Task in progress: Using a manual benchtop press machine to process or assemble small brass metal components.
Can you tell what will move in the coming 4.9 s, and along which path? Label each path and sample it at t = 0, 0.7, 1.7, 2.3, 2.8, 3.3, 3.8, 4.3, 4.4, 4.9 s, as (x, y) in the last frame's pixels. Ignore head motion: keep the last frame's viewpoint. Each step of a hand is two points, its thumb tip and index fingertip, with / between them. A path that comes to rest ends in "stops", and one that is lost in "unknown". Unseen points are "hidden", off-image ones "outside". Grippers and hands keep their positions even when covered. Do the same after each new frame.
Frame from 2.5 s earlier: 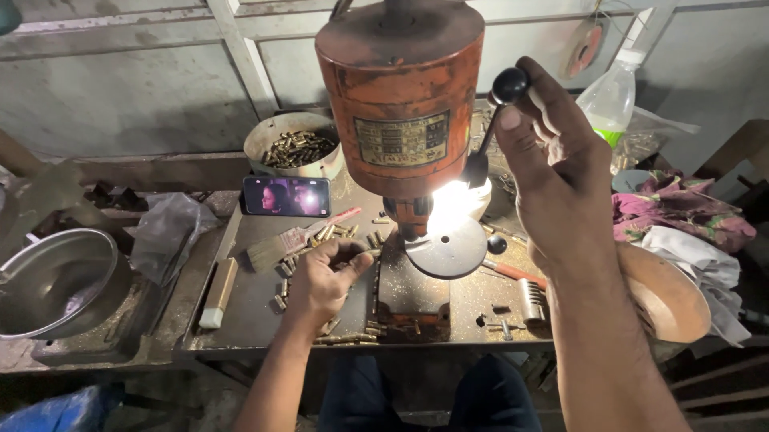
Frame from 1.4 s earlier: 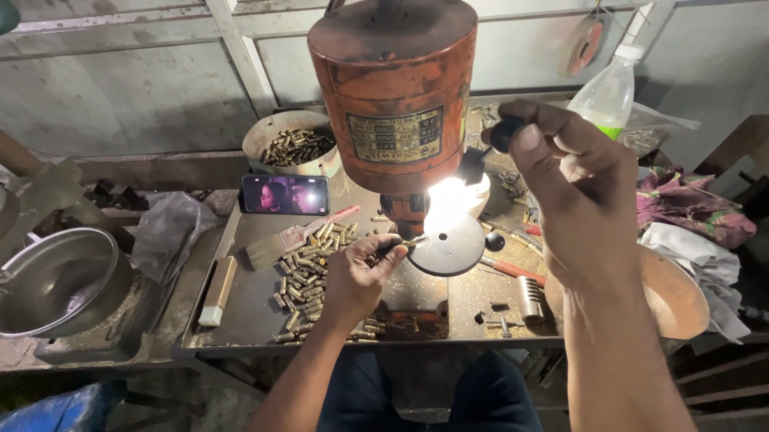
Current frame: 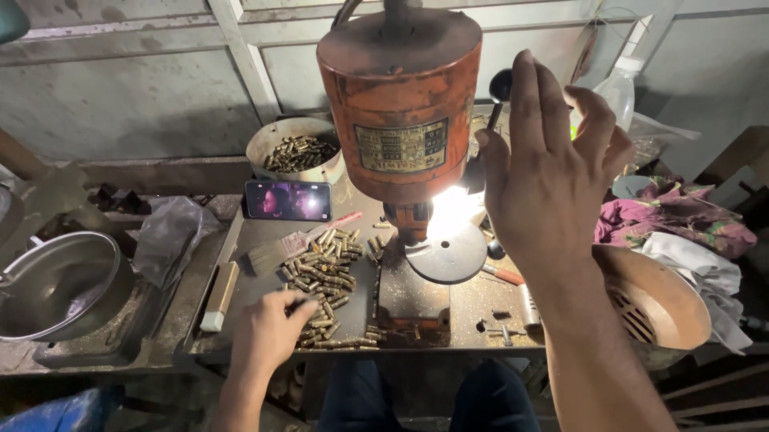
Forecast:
black ball-knob press lever: (499, 98) (501, 96) (497, 97) (503, 111) (492, 153) (497, 95) (492, 92) (503, 99) (506, 102) (508, 110)
left hand: (313, 300)/(304, 298) (329, 323)/(317, 315) (398, 251)/(401, 248) (406, 252)/(401, 245) (406, 254)/(400, 244) (366, 239)/(371, 245) (358, 257)/(376, 251) (378, 250)/(369, 241) (381, 248)/(369, 247) (390, 248)/(391, 238)
right hand: (483, 130)/(534, 66) (481, 133)/(535, 65) (484, 136)/(528, 68) (495, 131)/(521, 92) (504, 144)/(522, 148) (478, 120)/(520, 65) (479, 121)/(522, 57) (490, 131)/(530, 67) (492, 129)/(530, 74) (494, 137)/(532, 77)

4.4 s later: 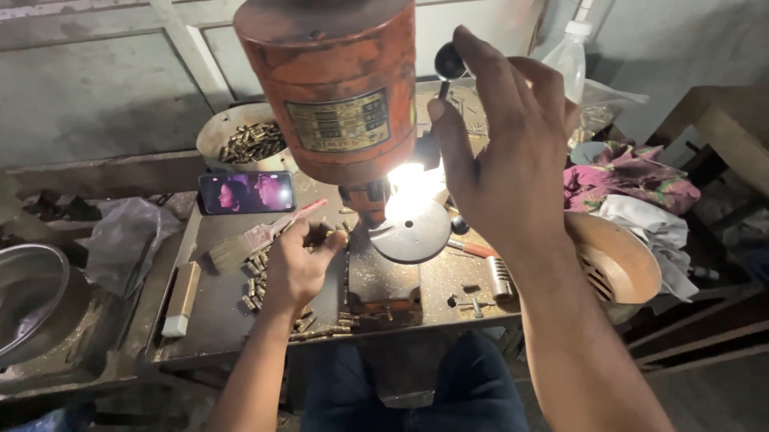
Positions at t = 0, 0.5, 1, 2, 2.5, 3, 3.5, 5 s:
black ball-knob press lever: (447, 74) (450, 83) (448, 79) (450, 109) (446, 98) (438, 73) (451, 88) (467, 91)
small brass pin: hidden (354, 229) (353, 234) (378, 236) (380, 235) hidden hidden hidden
left hand: (346, 238)/(334, 238) (352, 238)/(353, 227) (350, 244)/(348, 232) (369, 242)/(363, 234) (371, 242)/(364, 233) (319, 255)/(324, 261) (319, 294)/(314, 285) (364, 247)/(359, 236)
right hand: (436, 106)/(468, 43) (439, 113)/(471, 46) (441, 122)/(478, 36) (445, 113)/(453, 78) (439, 124)/(453, 66) (437, 112)/(451, 31) (469, 74)/(447, 55) (497, 72)/(453, 77)

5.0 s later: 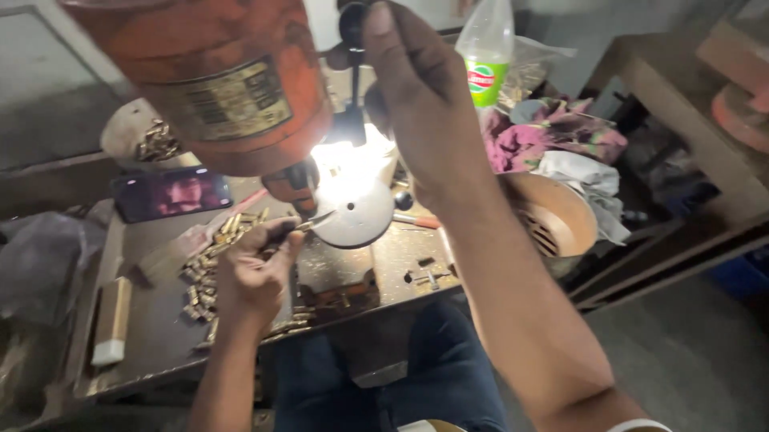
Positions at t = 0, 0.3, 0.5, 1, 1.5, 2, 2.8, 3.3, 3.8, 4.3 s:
black ball-knob press lever: (354, 42) (352, 38) (351, 52) (362, 90) (348, 32) (349, 37) (348, 37) (345, 39) (356, 85) (349, 33)
small brass pin: hidden hidden hidden hidden hidden hidden (280, 232) (314, 218) stops
left hand: (296, 233)/(289, 222) (303, 228)/(300, 220) (304, 227)/(299, 217) (304, 226)/(299, 219) (204, 237)/(218, 240) (259, 273)/(269, 265) (271, 240)/(276, 237) (301, 228)/(298, 219) (301, 229)/(295, 219) (292, 234)/(288, 221)
right hand: (381, 14)/(338, 27) (374, 9)/(335, 22) (372, 21)/(337, 21) (375, 50)/(362, 59) (363, 31)/outside (357, 33)/outside (355, 37)/outside (351, 43)/outside (373, 34)/(337, 63) (403, 126)/(415, 94)

